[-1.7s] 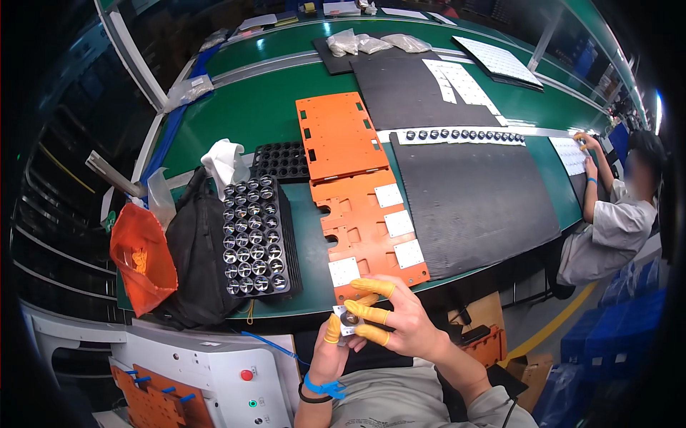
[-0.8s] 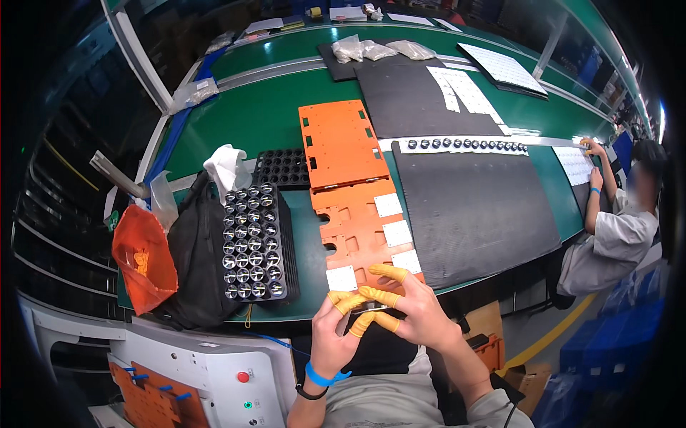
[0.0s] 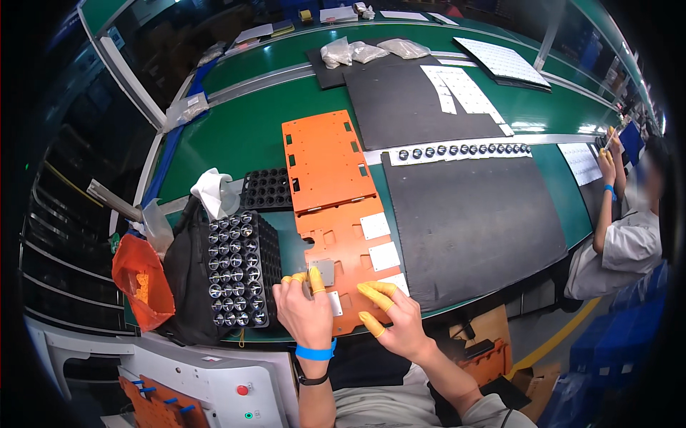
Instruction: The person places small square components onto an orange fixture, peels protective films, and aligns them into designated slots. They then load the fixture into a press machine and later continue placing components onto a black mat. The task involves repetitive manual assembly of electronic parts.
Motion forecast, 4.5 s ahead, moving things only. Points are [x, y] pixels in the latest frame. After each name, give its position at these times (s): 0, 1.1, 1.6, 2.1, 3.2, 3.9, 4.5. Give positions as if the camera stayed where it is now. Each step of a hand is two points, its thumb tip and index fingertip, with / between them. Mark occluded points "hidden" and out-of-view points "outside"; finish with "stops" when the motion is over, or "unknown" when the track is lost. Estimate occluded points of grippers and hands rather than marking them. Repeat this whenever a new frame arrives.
left hand: [312, 279]/[305, 280] [308, 275]/[303, 287] [315, 282]/[305, 283] [317, 282]/[307, 280] [321, 289]/[312, 287] [329, 287]/[298, 269] [352, 362]/[355, 355]
right hand: [362, 315]/[363, 289] [364, 321]/[362, 299] [346, 309]/[334, 286] [358, 304]/[346, 291] [351, 305]/[341, 290] [355, 299]/[348, 289] [271, 240]/[277, 225]

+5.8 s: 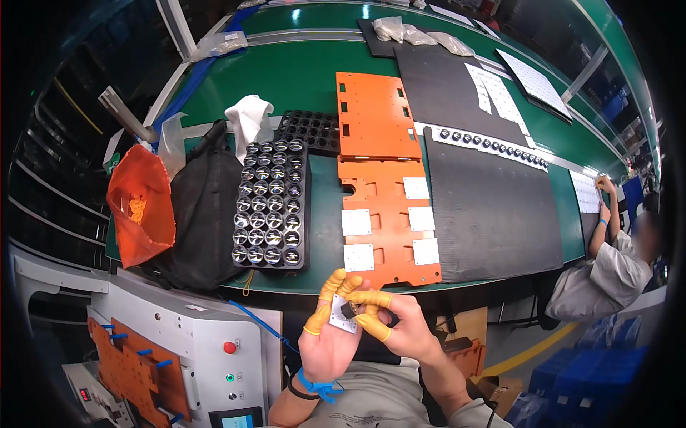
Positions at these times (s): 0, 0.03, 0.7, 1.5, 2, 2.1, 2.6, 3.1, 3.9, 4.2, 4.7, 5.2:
white square board: [343, 315] [344, 314] [342, 325] [350, 310] [378, 311] [385, 307] [382, 298] [378, 212] [343, 190] [345, 190] [348, 190] [355, 188]
small round black lens: [348, 310] [349, 310] [350, 323] [349, 311] [376, 305] [383, 302] hidden hidden hidden hidden hidden hidden
left hand: [320, 305]/[345, 270] [323, 305]/[345, 270] [350, 334]/[344, 315] [328, 333]/[337, 284] [360, 303]/[393, 281] [366, 300]/[394, 284] [388, 297]/[379, 289] [365, 208]/[348, 218] [329, 192]/[320, 199] [332, 192]/[322, 201] [337, 198]/[325, 196] [381, 230]/[355, 204]
right hand: [358, 320]/[353, 296] [358, 320]/[353, 297] [355, 329]/[355, 315] [357, 330]/[358, 306] [373, 311]/[383, 289] [375, 308]/[388, 287] [386, 308]/[394, 279] [432, 258]/[442, 238] [422, 270]/[431, 248] [423, 268]/[432, 248] [427, 264]/[433, 246] [441, 259]/[442, 243]

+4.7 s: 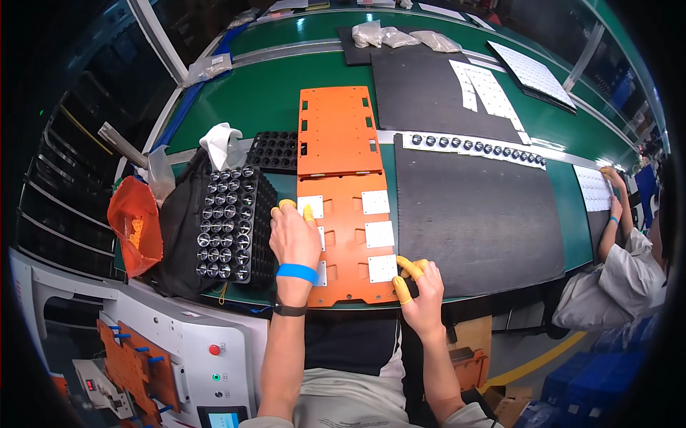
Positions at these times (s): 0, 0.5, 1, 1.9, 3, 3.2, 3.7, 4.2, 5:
orange hinged fixture: [341, 186] [341, 186] [347, 182] [329, 238] [354, 240] [363, 238] [118, 343] [116, 389] [118, 371]
left hand: [304, 215]/[293, 213] [344, 245]/[317, 221] [353, 241]/[326, 229] [340, 323]/[320, 288] [357, 298]/[326, 282] [360, 308]/[327, 290] outside/[170, 414] [152, 410]/[148, 413] [159, 390]/[150, 398]
right hand: [395, 280]/[400, 261] [409, 274]/[409, 259] [385, 158]/[400, 140] [398, 241]/[380, 212] [412, 243]/[411, 220] [428, 250]/[434, 214] [175, 407]/[158, 307] [126, 372]/[121, 350] [196, 373]/[198, 367]

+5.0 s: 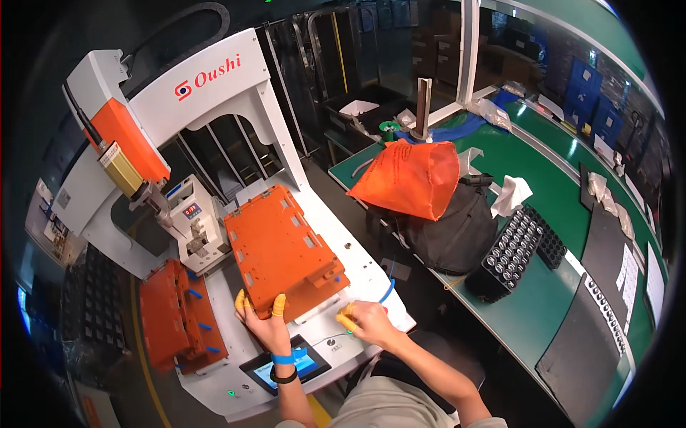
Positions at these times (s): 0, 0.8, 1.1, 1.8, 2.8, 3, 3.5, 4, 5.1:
orange hinged fixture: [165, 317] [165, 317] [164, 315] [146, 310] [523, 365] [534, 358] [535, 317] [538, 309] [552, 276]
left hand: [281, 295]/[250, 288] [174, 364]/[194, 363] [164, 351]/[187, 359] [133, 317]/[134, 307] [433, 374]/[458, 348] [459, 376]/[467, 352] [478, 349]/[479, 327] [488, 342]/[491, 321] [492, 341]/[491, 321]
right hand: [340, 315]/[346, 311] [355, 324]/[354, 322] [350, 325]/[351, 323] [343, 326]/[349, 323] [517, 400]/[522, 382] [536, 382]/[535, 366] [541, 347]/[550, 336] [509, 357]/[532, 330] [574, 272]/[576, 277]

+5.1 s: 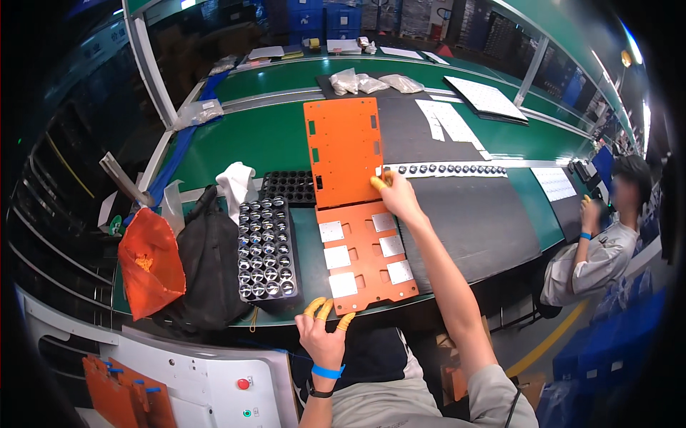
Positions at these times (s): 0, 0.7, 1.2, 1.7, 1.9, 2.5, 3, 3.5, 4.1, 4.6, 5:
white square board with lens: [383, 221] [389, 215] [484, 205] [458, 215] [458, 215] [458, 215] [458, 215] [458, 215] [491, 195] [504, 193] [505, 183]
white square board with lens: [391, 246] [391, 246] [437, 234] [474, 223] [477, 224] [509, 195] [510, 186] [508, 181] stops
left hand: [354, 315]/[332, 303] [352, 315]/[328, 304] [350, 316]/[326, 305] [348, 319]/[323, 307] [348, 319]/[321, 307] [338, 318]/[321, 310] [335, 321]/[317, 313] stops
right hand: [378, 180]/[387, 178] [398, 211]/[405, 219] [489, 184]/[493, 192] [462, 223]/[474, 217] [472, 222]/[482, 217] [509, 195]/[515, 186] [511, 186]/[514, 177] [500, 183]/[502, 177] [491, 205]/[493, 192] [501, 195]/[507, 191] [503, 188]/[509, 183]

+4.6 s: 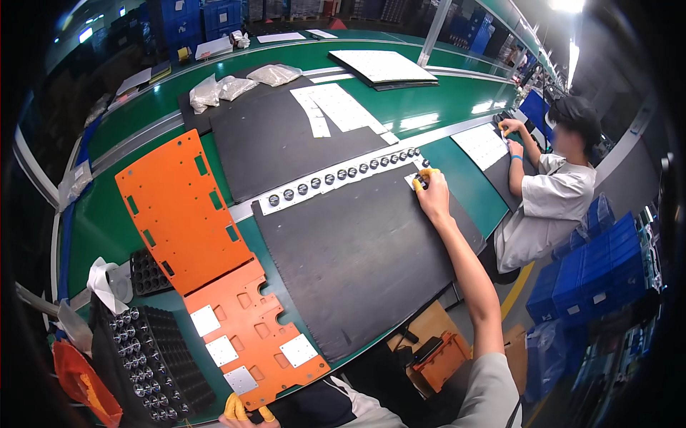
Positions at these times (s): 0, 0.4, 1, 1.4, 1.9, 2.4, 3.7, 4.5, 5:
white square board with lens: [418, 182] [417, 170] [418, 167] [415, 167] [415, 167] [415, 167] [415, 167] hidden hidden
white square board with lens: [298, 351] [298, 351] [298, 351] [298, 351] [298, 351] [298, 351] [401, 201] [410, 171] [407, 169]
right hand: [414, 181]/[422, 173] [415, 171]/[422, 164] [414, 168]/[433, 150] [425, 151]/[420, 142] [420, 157]/[408, 150] [365, 192]/[360, 184] [414, 203]/[421, 189] [409, 173]/[415, 163] [408, 170]/[415, 159]

